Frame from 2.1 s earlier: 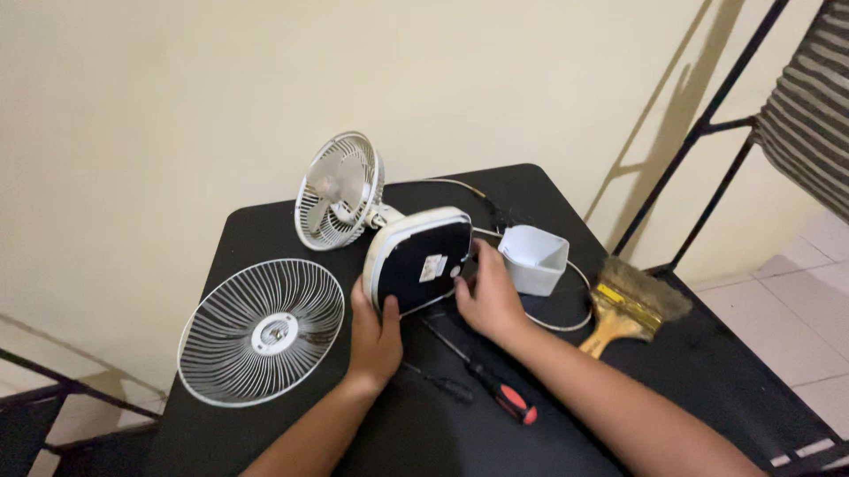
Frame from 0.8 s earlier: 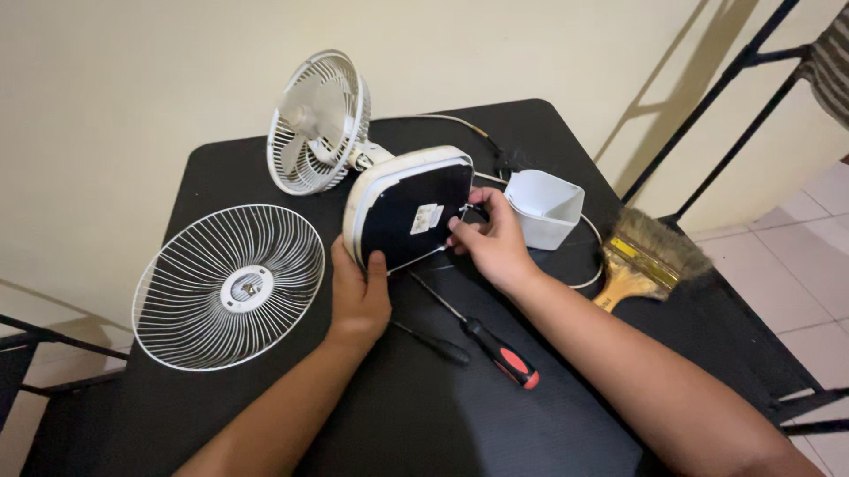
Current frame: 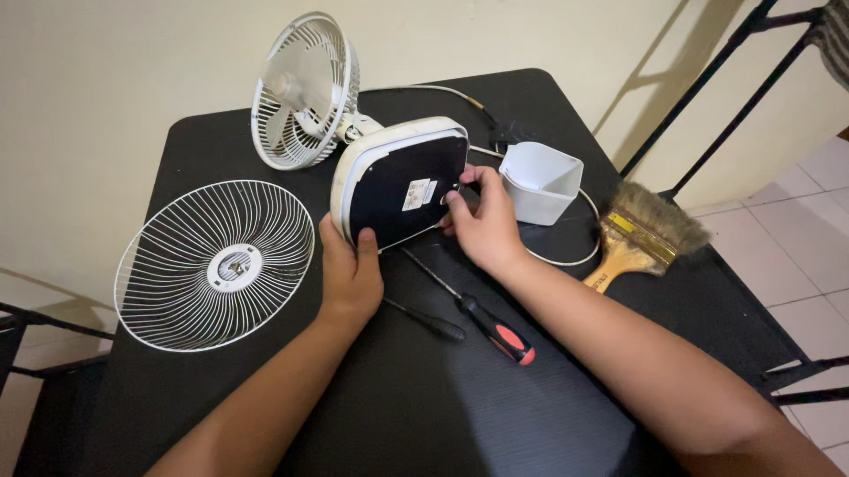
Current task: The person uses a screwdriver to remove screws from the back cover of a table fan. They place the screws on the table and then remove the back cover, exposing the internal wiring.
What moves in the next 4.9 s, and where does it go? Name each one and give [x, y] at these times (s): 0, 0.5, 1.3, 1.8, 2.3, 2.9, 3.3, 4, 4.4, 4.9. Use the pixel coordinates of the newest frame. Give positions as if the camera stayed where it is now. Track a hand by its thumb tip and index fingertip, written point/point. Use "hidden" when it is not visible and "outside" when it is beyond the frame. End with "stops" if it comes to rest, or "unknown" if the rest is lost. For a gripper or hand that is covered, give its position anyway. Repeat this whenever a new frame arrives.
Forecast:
right hand: [451, 197]/[465, 184] [448, 192]/[470, 169] [446, 195]/[456, 179] [441, 200]/[459, 177] [460, 202]/[469, 178] [464, 186]/[463, 188] [465, 192]/[468, 197] [457, 189]/[473, 175] [462, 187]/[464, 171] [470, 190]/[464, 166]

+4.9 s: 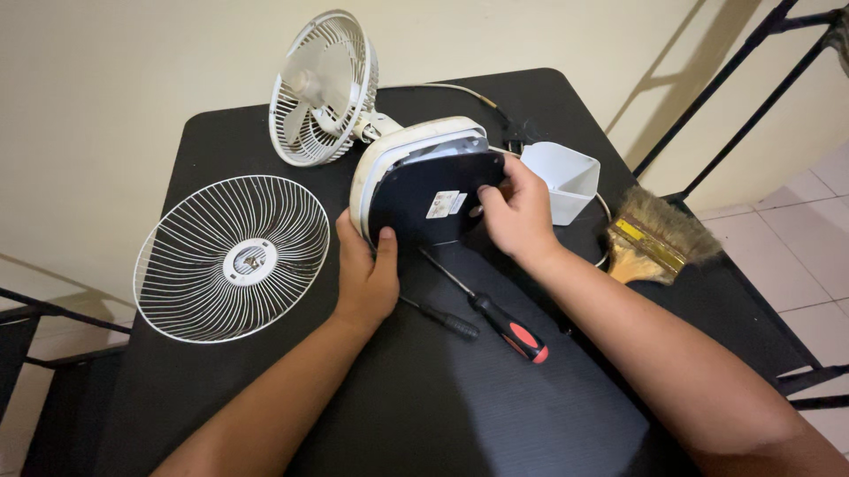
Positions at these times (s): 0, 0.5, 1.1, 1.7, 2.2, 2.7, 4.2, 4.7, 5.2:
black base cover with white label: [435, 203] [443, 209] [454, 212] [448, 213] [419, 194] [386, 242] [382, 315] [297, 402] [286, 415]
left hand: [388, 228]/[365, 202] [411, 242]/[344, 195] [421, 260]/[374, 213] [410, 256]/[371, 212] [420, 264]/[411, 229] [388, 297]/[352, 259] [359, 353]/[312, 266] [285, 345]/[310, 312] [287, 364]/[289, 321]
right hand: [484, 189]/[479, 164] [508, 181]/[491, 176] [518, 179]/[492, 164] [508, 172]/[484, 168] [491, 174]/[469, 156] [448, 287]/[437, 260] [439, 377]/[443, 289] [436, 368]/[418, 345] [432, 366]/[418, 338]

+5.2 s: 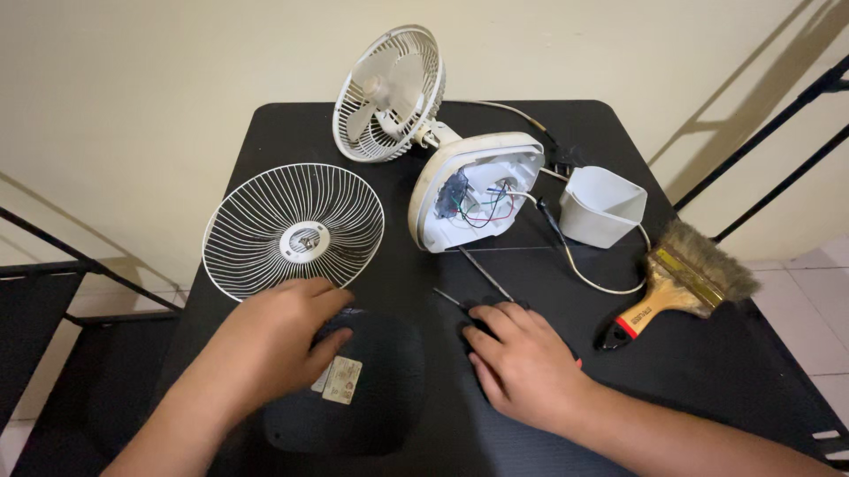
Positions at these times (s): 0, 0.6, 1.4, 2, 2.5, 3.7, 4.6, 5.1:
black base cover with white label: [345, 382] [326, 391] [316, 355] [306, 358] [300, 354] [287, 359] stops
screwdriver with red and black handle: [525, 314] [525, 314] [525, 314] [521, 305] [512, 310] [515, 321] [543, 330] [543, 330]
small black screwdriver: [467, 309] [467, 309] [467, 309] [474, 291] [472, 300] [486, 313] [526, 327] [526, 327]
left hand: [346, 337]/[351, 298] [391, 461]/[421, 349] [382, 414]/[415, 354] [416, 373]/[419, 309] [404, 373]/[409, 349] [417, 355]/[433, 329] [444, 175]/[409, 142] [428, 165]/[436, 157]
right hand: [475, 361]/[464, 332] [474, 362]/[460, 335] [477, 370]/[466, 339] [479, 363]/[478, 312] [480, 363]/[478, 319] [480, 366]/[488, 345] [488, 350]/[495, 317] [532, 185]/[561, 125]

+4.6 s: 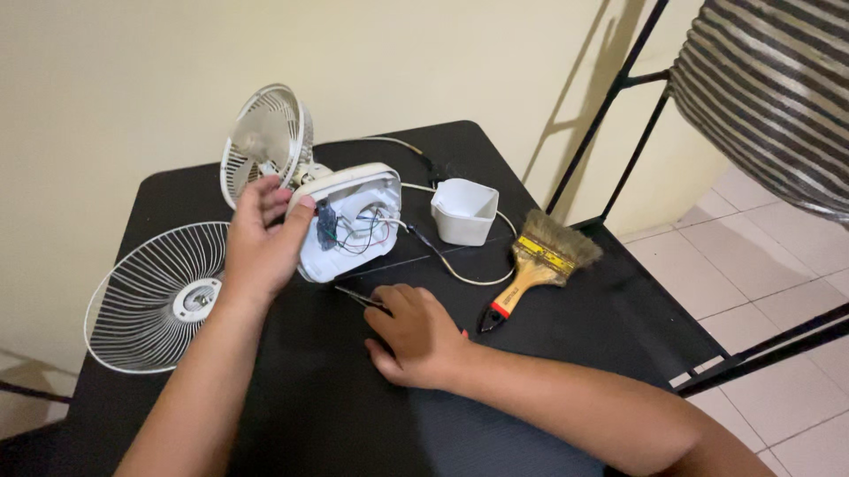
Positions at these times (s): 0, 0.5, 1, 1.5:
left hand: [309, 204]/[276, 180] [296, 197]/[308, 189] [298, 191]/[319, 195] [337, 185]/[347, 200]
right hand: [370, 348]/[369, 318] [386, 200]/[398, 147] [370, 211]/[362, 163] [369, 219]/[349, 169]

